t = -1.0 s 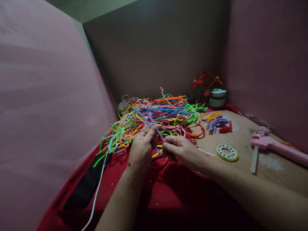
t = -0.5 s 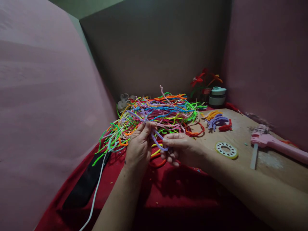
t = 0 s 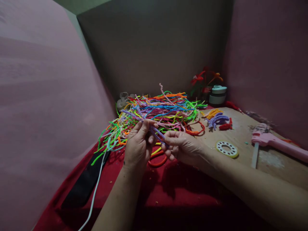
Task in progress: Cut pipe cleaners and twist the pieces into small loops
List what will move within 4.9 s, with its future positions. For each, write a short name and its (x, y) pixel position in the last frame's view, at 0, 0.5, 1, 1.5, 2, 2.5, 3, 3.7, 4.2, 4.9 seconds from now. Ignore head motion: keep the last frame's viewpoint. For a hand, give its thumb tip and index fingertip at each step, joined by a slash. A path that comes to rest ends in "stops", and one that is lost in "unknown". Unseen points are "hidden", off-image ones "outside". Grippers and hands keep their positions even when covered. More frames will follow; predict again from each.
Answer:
purple pipe cleaner: (154, 130) (152, 131) (155, 129) (156, 129) (157, 129) (160, 129) (163, 131) (165, 131) (166, 132) (161, 136)
left hand: (150, 120)/(153, 122) (150, 121)/(154, 122) (158, 124)/(160, 130) (162, 129)/(160, 136) (161, 126)/(156, 136) (165, 128)/(159, 135) (167, 134)/(163, 140) (165, 134)/(163, 139) (163, 137)/(165, 135) (165, 135)/(160, 139)
right hand: (164, 139)/(167, 142) (160, 143)/(163, 143) (164, 133)/(165, 141) (162, 140)/(166, 147) (162, 140)/(167, 148) (164, 139)/(163, 142) (166, 138)/(167, 142) (168, 137)/(169, 139) (169, 139)/(170, 143) (169, 138)/(167, 144)

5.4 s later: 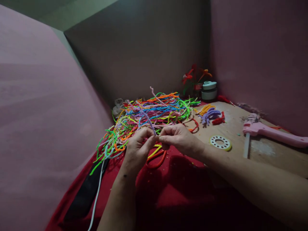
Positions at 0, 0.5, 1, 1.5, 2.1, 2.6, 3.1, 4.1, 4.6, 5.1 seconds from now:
purple pipe cleaner: (154, 132) (152, 135) (158, 133) (158, 138) (159, 140) (156, 139) (156, 141) (159, 144) (160, 138) (164, 133)
left hand: (157, 136)/(154, 142) (154, 133)/(152, 140) (157, 138)/(158, 137) (156, 139)/(156, 144) (155, 136)/(155, 140) (154, 135)/(152, 140) (152, 134)/(152, 137) (155, 134)/(152, 140) (157, 133)/(156, 138) (170, 144)/(165, 151)
right hand: (159, 140)/(163, 146) (156, 137)/(158, 142) (158, 137)/(160, 141) (157, 136)/(157, 139) (154, 144)/(157, 149) (156, 143)/(160, 151) (155, 148)/(157, 155) (154, 139)/(157, 148) (156, 139)/(162, 144) (160, 131)/(161, 135)

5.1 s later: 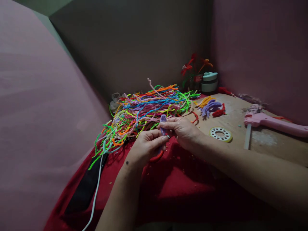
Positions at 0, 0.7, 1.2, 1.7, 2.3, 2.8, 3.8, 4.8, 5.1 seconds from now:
left hand: (169, 137)/(164, 145) (162, 132)/(164, 143) (160, 133)/(163, 131) (159, 132)/(161, 131) (160, 134)/(160, 138) (161, 134)/(160, 138) (160, 133)/(164, 130) (162, 132)/(158, 134) (163, 134)/(159, 132)
right hand: (159, 124)/(160, 128) (162, 121)/(164, 122) (163, 121)/(164, 122) (164, 131)/(162, 127) (164, 131)/(164, 132) (163, 131)/(163, 132) (164, 128)/(164, 131) (162, 132)/(163, 134) (158, 127)/(159, 130)

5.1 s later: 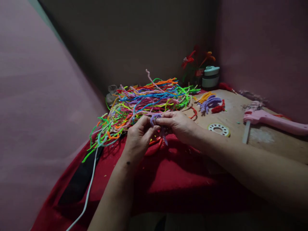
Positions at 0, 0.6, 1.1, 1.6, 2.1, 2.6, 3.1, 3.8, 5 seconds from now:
purple pipe cleaner: (156, 121) (161, 120) (161, 122) (161, 122) (154, 118) (149, 118) (151, 118) (151, 118) (159, 121)
left hand: (160, 128)/(156, 127) (160, 132)/(162, 134) (163, 133)/(163, 129) (162, 130)/(158, 131) (155, 124)/(154, 125) (154, 125)/(151, 124) (157, 126)/(155, 123) (157, 126)/(156, 122) (159, 127)/(156, 130)
right hand: (155, 121)/(156, 124) (158, 118)/(160, 122) (158, 119)/(161, 124) (156, 119)/(160, 124) (153, 124)/(158, 127) (155, 118)/(159, 119) (155, 119)/(156, 120) (156, 123)/(154, 128) (153, 121)/(157, 123)

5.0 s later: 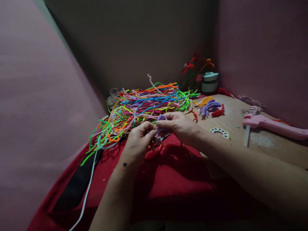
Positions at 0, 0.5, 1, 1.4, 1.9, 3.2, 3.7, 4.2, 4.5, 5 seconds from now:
purple pipe cleaner: (161, 124) (160, 126) (159, 127) (159, 125) (155, 123) (154, 135) (157, 137) (158, 123) (160, 123) (161, 120)
left hand: (160, 130)/(158, 132) (155, 133)/(155, 138) (151, 135)/(152, 140) (160, 134)/(159, 135) (159, 130)/(154, 127) (151, 129)/(149, 131) (155, 129)/(158, 132) (164, 134)/(162, 134) (157, 130)/(158, 135) (165, 129)/(163, 131)
right hand: (155, 124)/(159, 126) (155, 125)/(157, 127) (156, 124)/(158, 127) (154, 128)/(157, 126) (152, 126)/(158, 130) (154, 140)/(159, 143) (153, 137)/(161, 141) (156, 126)/(161, 133) (158, 129)/(165, 135) (154, 121)/(160, 126)

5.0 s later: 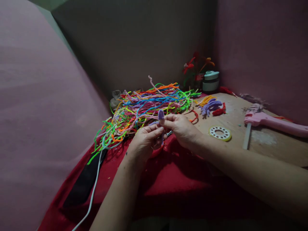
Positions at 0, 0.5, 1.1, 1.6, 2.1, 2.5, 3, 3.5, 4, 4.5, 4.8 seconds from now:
purple pipe cleaner: (161, 119) (164, 117) (159, 125) (159, 125) (158, 124) (156, 128) (158, 133) (161, 125) (164, 118) stops
left hand: (166, 128)/(164, 131) (172, 132)/(166, 136) (157, 125)/(155, 130) (158, 130)/(158, 131) (160, 128)/(161, 125) (156, 123)/(157, 126) (156, 126)/(158, 129) (163, 131)/(160, 133) (152, 122)/(152, 126) (169, 131)/(164, 131) (169, 130)/(165, 130)
right hand: (155, 121)/(161, 126) (160, 118)/(167, 125) (156, 130)/(160, 131) (158, 130)/(161, 130) (158, 130)/(162, 133) (157, 134)/(160, 138) (159, 137)/(163, 140) (160, 128)/(164, 132) (159, 118)/(166, 123) stops

